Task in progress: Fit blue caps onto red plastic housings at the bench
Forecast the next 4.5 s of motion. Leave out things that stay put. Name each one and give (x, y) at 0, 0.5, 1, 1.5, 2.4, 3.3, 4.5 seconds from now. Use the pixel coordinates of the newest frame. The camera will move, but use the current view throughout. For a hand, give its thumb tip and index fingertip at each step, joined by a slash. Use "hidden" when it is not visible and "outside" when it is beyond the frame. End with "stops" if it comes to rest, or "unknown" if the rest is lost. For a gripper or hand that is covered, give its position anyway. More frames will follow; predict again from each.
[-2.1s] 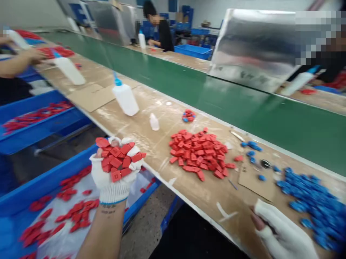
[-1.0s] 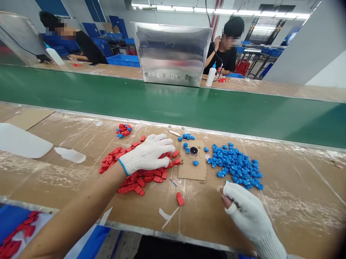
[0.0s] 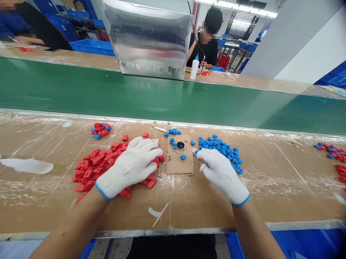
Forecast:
red plastic housing: hidden (151, 185) (150, 130) (166, 148) (154, 135) (156, 133) (164, 138)
left hand: (152, 163)/(157, 162) (146, 183)/(154, 182) (157, 132)/(150, 128) (171, 141)/(171, 148) (155, 129)/(156, 132) (160, 131)/(159, 136) (164, 138)/(165, 139)
right hand: (204, 166)/(198, 168) (219, 150)/(213, 150) (202, 154)/(196, 155) (184, 144)/(184, 152) (184, 143)/(183, 141) (184, 143)/(185, 140) (187, 144)/(187, 140)

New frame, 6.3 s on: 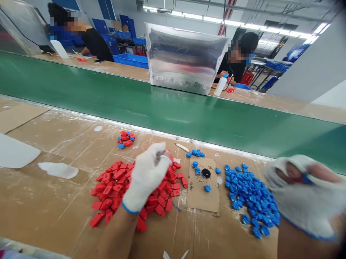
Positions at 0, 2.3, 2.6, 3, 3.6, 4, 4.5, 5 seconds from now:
red plastic housing: (168, 155) (175, 164) (175, 156) (178, 154) (194, 170) (199, 178) (199, 182) (198, 182)
blue plastic cap: hidden hidden hidden (207, 171) (221, 169) (212, 176) (207, 180) (202, 180)
left hand: (169, 156)/(169, 154) (183, 158)/(183, 159) (180, 157)/(179, 155) (181, 156)/(180, 158) (192, 176)/(193, 174) (199, 177)/(198, 186) (196, 175)/(194, 194) (204, 178)/(201, 194)

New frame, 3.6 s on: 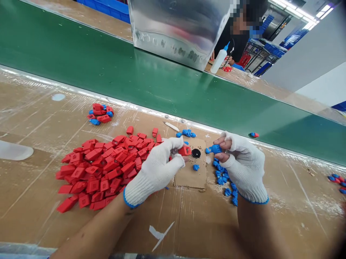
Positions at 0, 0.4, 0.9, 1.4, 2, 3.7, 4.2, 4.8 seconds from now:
red plastic housing: (184, 150) (189, 158) (189, 163) (187, 162) (213, 170) hidden (240, 134) (240, 134)
blue plastic cap: (216, 149) (204, 156) (198, 160) (192, 160) (220, 161) hidden (236, 135) (236, 135)
left hand: (183, 156)/(183, 154) (191, 158)/(189, 167) (189, 155)/(184, 175) (197, 158)/(192, 175) (194, 158)/(199, 184) (158, 149)/(166, 146) (157, 147)/(165, 145) (168, 133)/(166, 133)
right hand: (213, 152)/(219, 149) (202, 159)/(210, 157) (198, 163)/(203, 167) (201, 161)/(205, 175) (245, 170)/(216, 162) (211, 121)/(213, 117) (233, 150)/(229, 150) (227, 149)/(229, 150)

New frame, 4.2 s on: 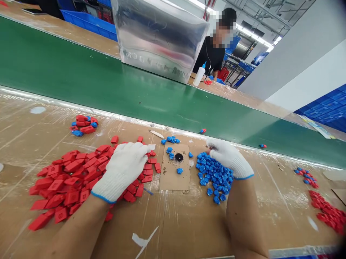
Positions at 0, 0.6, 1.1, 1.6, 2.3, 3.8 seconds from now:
red plastic housing: hidden (148, 143) (147, 144) (151, 145) (157, 143) (161, 145)
blue plastic cap: hidden (205, 152) (196, 148) (183, 156) (182, 158) (189, 154)
left hand: (141, 154)/(150, 153) (149, 140)/(147, 140) (150, 142)/(149, 144) (149, 140)/(149, 148) (150, 143)/(150, 150) (154, 145)/(152, 154)
right hand: (212, 153)/(209, 153) (205, 152)/(207, 152) (198, 147)/(195, 150) (186, 159)/(186, 161) (183, 159)/(187, 161) (186, 155)/(188, 157)

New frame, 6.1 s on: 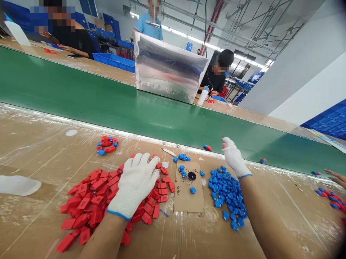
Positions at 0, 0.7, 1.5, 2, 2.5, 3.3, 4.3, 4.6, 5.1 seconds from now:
red plastic housing: hidden hidden hidden hidden (159, 161) (172, 158) (176, 154) (176, 154) (179, 161)
blue plastic cap: hidden hidden hidden (216, 157) (208, 164) (192, 175) (194, 174) (194, 174) (201, 169)
left hand: (152, 167)/(155, 161) (161, 166)/(157, 165) (171, 189)/(173, 190) (163, 188)/(162, 195) (165, 157)/(165, 168) (169, 162)/(170, 167) (167, 161)/(167, 171) (166, 160)/(168, 170) (174, 166)/(174, 167)

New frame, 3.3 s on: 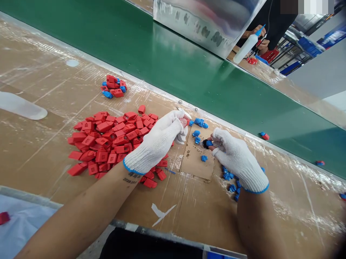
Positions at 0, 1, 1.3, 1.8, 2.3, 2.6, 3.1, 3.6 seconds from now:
red plastic housing: (185, 122) (186, 120) (187, 121) (191, 126) (189, 126) (202, 133) (219, 142) (220, 154)
blue plastic cap: (209, 143) (211, 143) (211, 143) (225, 138) (247, 141) (253, 144) (250, 150) (221, 154)
left hand: (187, 120)/(187, 126) (184, 118)/(182, 129) (183, 117)/(184, 129) (192, 126)/(193, 127) (191, 120)/(185, 134) (205, 126)/(193, 126) (213, 136)/(195, 138) (215, 141)/(201, 150)
right hand: (216, 148)/(213, 144) (218, 146)/(213, 141) (218, 146)/(213, 141) (228, 142)/(234, 141) (248, 144)/(263, 143) (253, 148)/(270, 147) (246, 155)/(263, 165) (224, 158)/(235, 174)

